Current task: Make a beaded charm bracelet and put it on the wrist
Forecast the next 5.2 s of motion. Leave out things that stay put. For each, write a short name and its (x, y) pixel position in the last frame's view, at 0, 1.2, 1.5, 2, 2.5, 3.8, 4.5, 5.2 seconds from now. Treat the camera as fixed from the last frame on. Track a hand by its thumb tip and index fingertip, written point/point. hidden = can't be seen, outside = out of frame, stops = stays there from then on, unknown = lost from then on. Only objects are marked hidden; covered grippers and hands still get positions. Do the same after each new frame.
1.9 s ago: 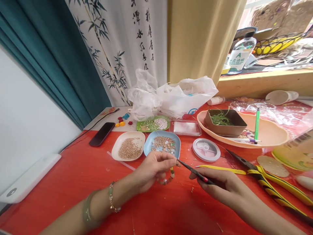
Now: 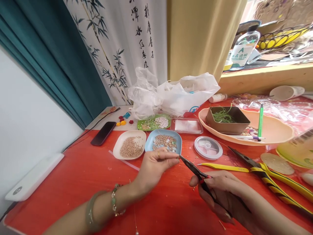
multicolored beaded charm bracelet: (179, 157) (178, 160) (178, 162) (181, 160) (181, 164) (178, 160) (179, 163) (178, 165)
left hand: (179, 159)/(180, 157) (177, 161)/(182, 160) (179, 163)/(183, 163) (180, 163)/(184, 163) (181, 168)/(185, 165) (175, 161)/(180, 160) (178, 164)/(180, 165) (179, 165)/(177, 168)
right hand: (204, 175)/(194, 184) (205, 183)/(196, 178) (206, 184)/(193, 174) (209, 182)/(196, 172) (211, 183)/(198, 172) (209, 181)/(195, 170) (211, 185)/(197, 181) (210, 186)/(196, 177)

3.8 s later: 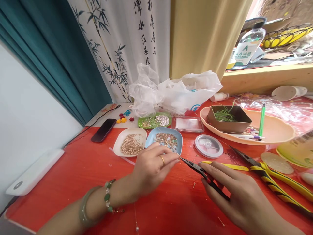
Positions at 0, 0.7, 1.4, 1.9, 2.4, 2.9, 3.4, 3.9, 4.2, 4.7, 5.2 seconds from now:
black-handled needle-nose pliers: (203, 174) (203, 178) (201, 177) (203, 176) (198, 177) (191, 194) stops
multicolored beaded charm bracelet: (179, 157) (180, 161) (179, 163) (179, 162) (167, 161) (164, 166) (168, 142) (170, 134) (174, 133) (172, 130) (174, 130)
left hand: (176, 159)/(181, 158) (179, 162)/(182, 163) (180, 163)/(179, 166) (180, 161)/(180, 164) (172, 152)/(179, 152) (173, 134)/(187, 147) (178, 116)/(186, 124) (169, 119)/(167, 124) (169, 112)/(176, 127) (155, 103)/(175, 118) (152, 101)/(175, 119)
right hand: (210, 178)/(196, 168) (212, 183)/(198, 179) (211, 184)/(197, 174) (211, 182)/(199, 172) (207, 182)/(191, 173) (195, 161)/(188, 149) (174, 145)/(170, 141) (178, 136)/(176, 133) (181, 131)/(175, 132) (179, 137)/(177, 138) (184, 130)/(181, 137)

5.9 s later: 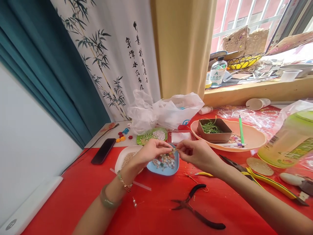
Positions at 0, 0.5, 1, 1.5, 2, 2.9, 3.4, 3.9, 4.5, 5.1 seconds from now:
multicolored beaded charm bracelet: (170, 153) (170, 153) (165, 153) (167, 154) (167, 155) (175, 167) (171, 170) (171, 166) (176, 163) (172, 162)
left hand: (173, 150)/(173, 150) (171, 147)/(169, 149) (169, 143)/(167, 146) (169, 143)/(170, 146) (167, 142)/(168, 145) (180, 151)/(184, 153) (176, 146)/(178, 150) (174, 141)/(180, 149) (182, 152)/(182, 158) (177, 153)/(178, 154)
right hand: (179, 153)/(177, 154) (182, 151)/(180, 153) (185, 147)/(182, 149) (177, 153)/(172, 151) (176, 159)/(171, 155) (184, 147)/(177, 151) (183, 146)/(177, 148) (184, 145)/(179, 149) (187, 138)/(185, 143) (190, 137)/(186, 140)

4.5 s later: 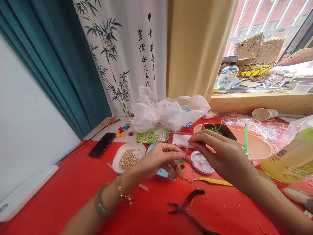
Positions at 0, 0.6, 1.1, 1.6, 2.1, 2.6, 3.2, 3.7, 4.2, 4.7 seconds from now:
multicolored beaded charm bracelet: (179, 166) (174, 165) (171, 164) (171, 160) (176, 163) (176, 158) (175, 155) (175, 152) (173, 154) (170, 144)
left hand: (186, 156)/(185, 162) (180, 156)/(181, 157) (178, 156)/(180, 159) (176, 153)/(177, 150) (182, 157)/(181, 156) (179, 153)/(178, 150) (177, 151)/(175, 151) (175, 145)/(172, 146) (172, 140)/(175, 149) (164, 139)/(173, 132)
right hand: (194, 142)/(190, 146) (196, 140)/(191, 143) (183, 151)/(173, 148) (176, 154)/(174, 158) (179, 161)/(182, 168) (181, 156)/(182, 161) (180, 152)/(178, 157) (181, 149)/(183, 156) (184, 141)/(188, 151) (184, 149)/(180, 145)

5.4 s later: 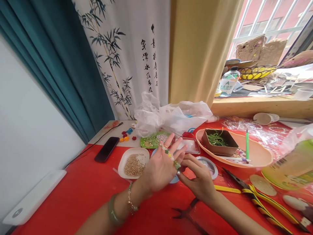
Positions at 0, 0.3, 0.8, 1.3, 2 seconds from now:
multicolored beaded charm bracelet: (171, 158) (175, 158) (172, 161) (170, 159) (160, 164)
left hand: (163, 141)/(173, 132) (180, 155)/(179, 135) unknown
right hand: (180, 168)/(177, 171) (181, 168)/(178, 169) (175, 169)/(174, 175) (174, 169)/(172, 174) (169, 172)/(168, 171)

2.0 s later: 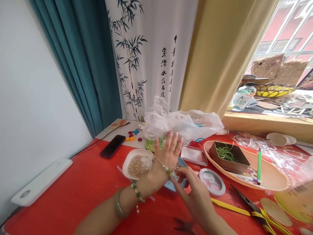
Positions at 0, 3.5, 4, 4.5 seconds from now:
multicolored beaded charm bracelet: (167, 170) hidden (177, 202) (180, 211)
right hand: (176, 180)/(176, 179) (192, 180)/(195, 189) (195, 180)/(193, 185) (197, 186)/(193, 195)

